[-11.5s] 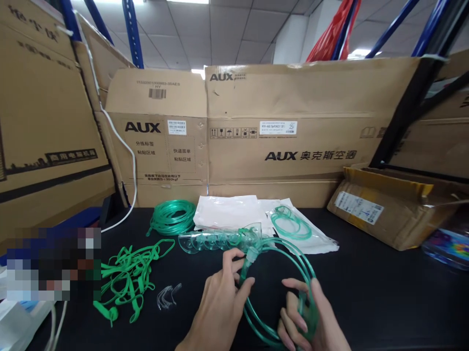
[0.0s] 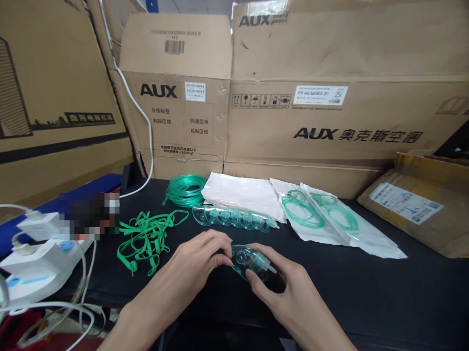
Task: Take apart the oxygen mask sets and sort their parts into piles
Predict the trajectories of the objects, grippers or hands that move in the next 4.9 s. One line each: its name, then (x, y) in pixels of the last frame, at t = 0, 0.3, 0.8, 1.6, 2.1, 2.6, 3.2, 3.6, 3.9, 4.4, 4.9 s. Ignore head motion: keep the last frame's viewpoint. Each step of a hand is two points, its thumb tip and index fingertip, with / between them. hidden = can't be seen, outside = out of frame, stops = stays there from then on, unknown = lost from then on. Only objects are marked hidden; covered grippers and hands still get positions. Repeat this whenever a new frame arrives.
clear green oxygen mask: (251, 262) (254, 255) (263, 244) (270, 246) (268, 242) (264, 236) (268, 239) (262, 247) (260, 252) (260, 247) (260, 243)
metal nose clip: (232, 255) (235, 243) (245, 234) (246, 238) (246, 228) (250, 226) (256, 234) (253, 243) (254, 248) (252, 241) (250, 238)
left hand: (223, 251)/(231, 257) (235, 251)/(241, 237) (246, 243)/(252, 221) (241, 241)/(261, 223) (246, 220)/(242, 233) (249, 230)/(247, 238) (254, 242)/(261, 241) (248, 238)/(252, 246) (250, 246)/(248, 258) (252, 244)/(245, 253) (249, 240)/(249, 245)
right hand: (251, 268)/(244, 248) (251, 261)/(245, 245) (261, 252)/(253, 232) (263, 258)/(255, 230) (269, 250)/(261, 232) (265, 237)/(258, 220) (263, 241)/(261, 226) (256, 250)/(254, 241) (259, 255)/(253, 243) (257, 246)/(254, 243) (252, 239)/(253, 237)

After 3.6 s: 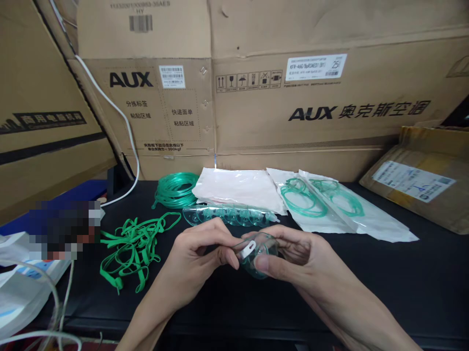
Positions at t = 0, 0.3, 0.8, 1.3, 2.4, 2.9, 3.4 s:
metal nose clip: (248, 250) (249, 256) (247, 246) (246, 241) (251, 245) (256, 240) (248, 243)
left hand: (242, 245)/(248, 253) (244, 255)/(244, 269) (247, 251)/(241, 259) (245, 244)/(246, 248) (247, 247)/(242, 255) (239, 235)/(243, 247) (233, 229)/(239, 247)
right hand: (251, 260)/(250, 246) (256, 267)/(248, 250) (252, 256)/(249, 249) (247, 243)/(250, 240) (255, 247)/(249, 249) (270, 232)/(259, 239) (266, 236)/(248, 244)

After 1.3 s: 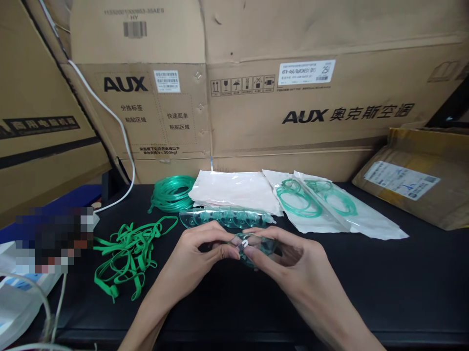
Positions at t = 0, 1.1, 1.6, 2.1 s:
clear green oxygen mask: (254, 249) (254, 254) (253, 250) (248, 255)
left hand: (241, 247)/(243, 251) (244, 250)/(239, 258) (234, 238)/(239, 251) (229, 233)/(235, 251)
right hand: (243, 246)/(246, 243) (251, 250)/(246, 252) (265, 235)/(255, 242) (261, 239)/(244, 247)

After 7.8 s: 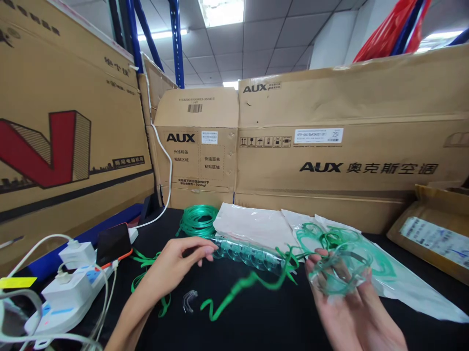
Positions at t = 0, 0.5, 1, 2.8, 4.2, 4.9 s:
clear green oxygen mask: (339, 270) (297, 280) hidden (270, 345) (278, 302) (276, 286)
green elastic strap: (270, 278) (267, 282) (271, 269) (246, 329) (262, 317) (259, 305)
left hand: (210, 245)/(215, 252) (262, 284)/(264, 271) (219, 250)/(224, 252) (225, 318)/(233, 325) (266, 295)/(271, 312) (262, 289)/(266, 299)
right hand: (361, 260)/(341, 252) (313, 263)/(288, 259) unknown

